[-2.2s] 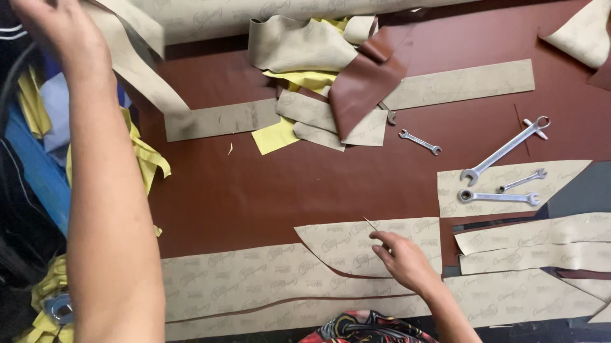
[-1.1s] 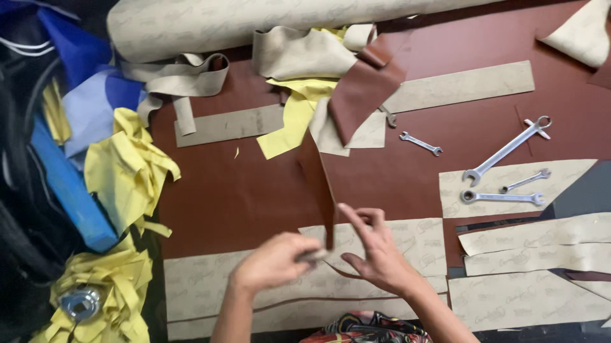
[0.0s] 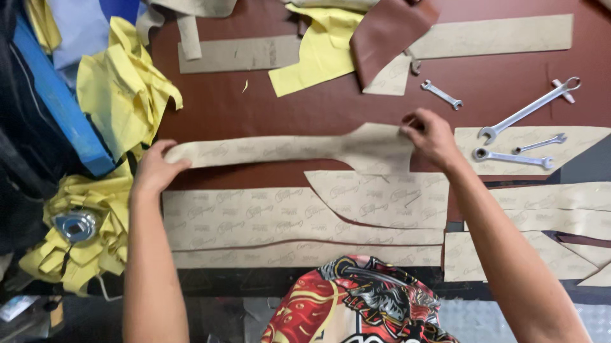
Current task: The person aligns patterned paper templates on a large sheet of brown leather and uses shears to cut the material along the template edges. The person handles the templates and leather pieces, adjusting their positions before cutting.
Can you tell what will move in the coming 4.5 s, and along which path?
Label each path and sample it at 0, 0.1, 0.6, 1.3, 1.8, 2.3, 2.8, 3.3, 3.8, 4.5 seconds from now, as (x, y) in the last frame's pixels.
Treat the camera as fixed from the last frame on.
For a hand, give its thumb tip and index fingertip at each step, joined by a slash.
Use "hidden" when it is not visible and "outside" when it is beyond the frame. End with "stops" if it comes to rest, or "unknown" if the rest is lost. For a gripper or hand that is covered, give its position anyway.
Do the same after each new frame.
paddle-shaped beige template: (301, 148) (302, 141) (301, 133) (302, 139) (174, 60) (165, 50) stops
wide beige template with long narrow neck: (329, 3) (329, 3) (329, 3) (329, 3) (329, 3) outside hidden (264, 116) (268, 133) (261, 163)
left hand: (190, 161)/(175, 141) (187, 163)/(166, 138) (268, 147)/(257, 129) (303, 148)/(261, 132) (123, 20)/outside outside outside (280, 187)/(268, 178) (279, 183)/(291, 187) (217, 172)/(193, 167)
right hand: (402, 128)/(407, 118) (404, 126)/(411, 108) (388, 143)/(406, 114) (396, 151)/(409, 133) (406, 136)/(410, 121) (403, 134)/(408, 116) (398, 128)/(400, 112) (320, 178)/(328, 142) (292, 191)/(296, 188) (351, 160)/(359, 164)

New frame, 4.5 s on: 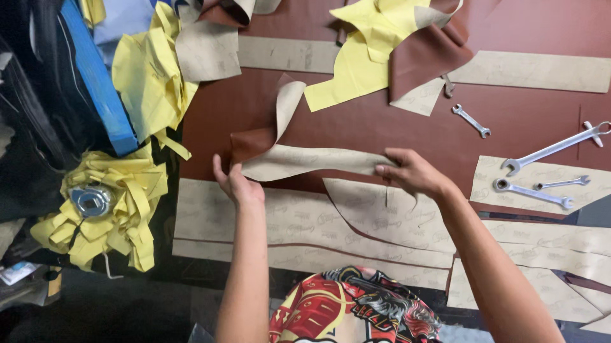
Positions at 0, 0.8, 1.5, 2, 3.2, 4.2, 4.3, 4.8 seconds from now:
wide beige template with long narrow neck: (286, 157) (310, 156) (286, 158) (297, 150) (308, 150) stops
left hand: (238, 159)/(214, 151) (295, 131)/(295, 127) (202, 165)/(165, 153) (264, 156)/(235, 139) (166, 149)/(156, 141) (278, 175)/(259, 151) (280, 176)/(261, 152) (294, 179)/(278, 154)
right hand: (377, 168)/(384, 174) (379, 164)/(386, 167) (406, 156)/(410, 155) (417, 141)/(427, 138) (409, 166)/(420, 141) (406, 220)/(415, 197) (405, 218)/(413, 196) (435, 223)/(444, 207)

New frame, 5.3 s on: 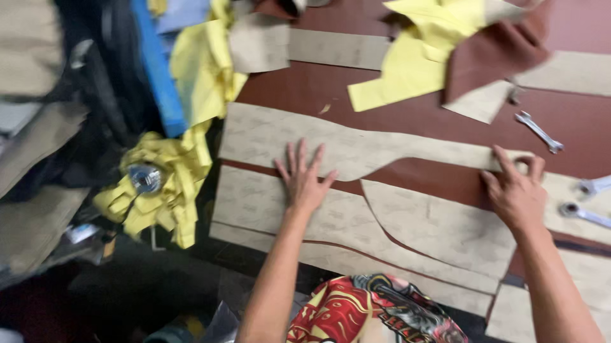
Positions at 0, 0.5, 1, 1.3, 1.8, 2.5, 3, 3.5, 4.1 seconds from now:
wide beige template with long narrow neck: (353, 150) (349, 149) (354, 144) (366, 154) stops
curved fin-shaped beige template: (439, 227) (439, 227) (439, 227) (443, 209) (455, 224) (461, 222) hidden hidden (448, 219)
left hand: (337, 173)/(322, 145) (339, 173)/(324, 144) (345, 175)/(331, 145) (372, 188)/(374, 169) (385, 192)/(387, 179) (415, 214)/(421, 203) unknown
right hand: (482, 175)/(497, 148) (498, 166)/(506, 150) (463, 210)/(470, 190) (492, 237)/(516, 224) (507, 253)/(524, 247) (512, 267)/(518, 262) (599, 247)/(599, 240) outside outside

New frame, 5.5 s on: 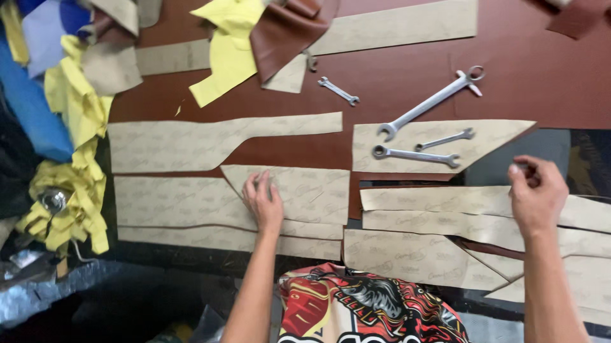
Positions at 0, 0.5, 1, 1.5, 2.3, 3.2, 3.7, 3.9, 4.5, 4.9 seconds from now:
curved fin-shaped beige template: (294, 193) (294, 176) (290, 177) (289, 171) (309, 151) (286, 169) (292, 165) (292, 164) (301, 174) (293, 184)
left hand: (272, 187)/(266, 172) (280, 197)/(264, 179) (283, 193)/(264, 175) (311, 190)/(290, 165) (299, 157)/(296, 150) (271, 196)/(272, 204) (250, 184)/(243, 181) (248, 185)/(238, 177) (248, 187)/(240, 176) (313, 198)/(323, 173)
right hand: (511, 170)/(515, 164) (382, 201)/(380, 189) (385, 205)/(383, 195) (388, 207)/(386, 200) (389, 215)/(387, 206) (352, 179)/(352, 165) (341, 183)/(350, 163) (347, 172)/(352, 160) (357, 199)/(364, 194) (352, 204)/(340, 199)

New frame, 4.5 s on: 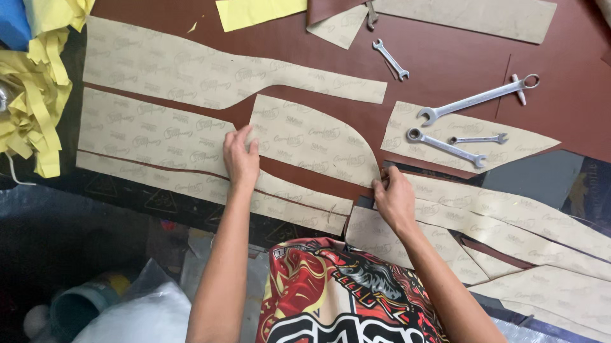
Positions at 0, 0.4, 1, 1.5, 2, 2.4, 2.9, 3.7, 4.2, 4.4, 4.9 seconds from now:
curved fin-shaped beige template: (310, 138) (309, 149) (298, 146) (311, 147) (318, 151) (320, 151) (318, 149) (312, 142) stops
thin wavy beige strip template: (207, 186) (207, 186) (207, 186) (207, 186) (207, 186) (207, 186) (207, 186) (207, 186) (207, 186) (205, 183) (215, 175)
left hand: (256, 141)/(248, 126) (348, 175)/(368, 150) (269, 138)/(259, 132) (267, 139)/(236, 118) (309, 166)/(286, 134) (307, 169)/(287, 136) (308, 171)/(288, 137) (288, 239)/(285, 229) (226, 201)/(225, 189) (219, 178)/(219, 161) (186, 177)/(180, 158)
right hand: (377, 181)/(384, 178) (395, 193)/(384, 184) (387, 187)/(389, 169) (348, 195)/(366, 148) (369, 169)/(391, 133) (375, 185)/(385, 157) (378, 183)/(386, 156) (357, 224)/(357, 216) (349, 215)/(354, 203) (320, 220)/(327, 206) (301, 214)/(315, 195)

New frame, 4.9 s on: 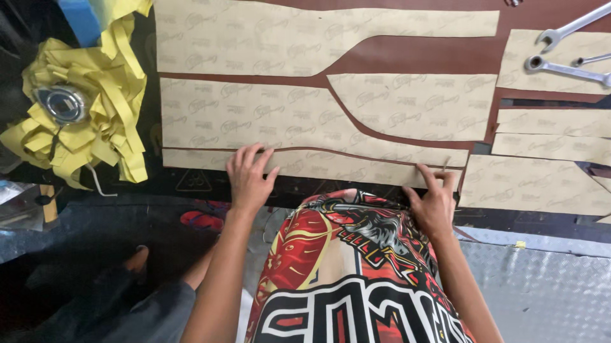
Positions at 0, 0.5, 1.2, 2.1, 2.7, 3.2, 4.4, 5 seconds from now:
thin wavy beige strip template: (307, 163) (304, 170) (305, 177) stops
left hand: (277, 170)/(270, 151) (263, 166)/(259, 150) (283, 142)/(268, 114) (289, 145)/(271, 116) (289, 144)/(269, 115) (310, 155)/(300, 124) (306, 150)/(294, 119) (279, 144)/(268, 123)
right hand: (405, 190)/(420, 166) (409, 182)/(420, 163) (387, 169)/(397, 141) (379, 166)/(383, 146) (400, 164)/(409, 148) (389, 168)/(393, 149) (458, 176)/(469, 159) (422, 170)/(432, 149)

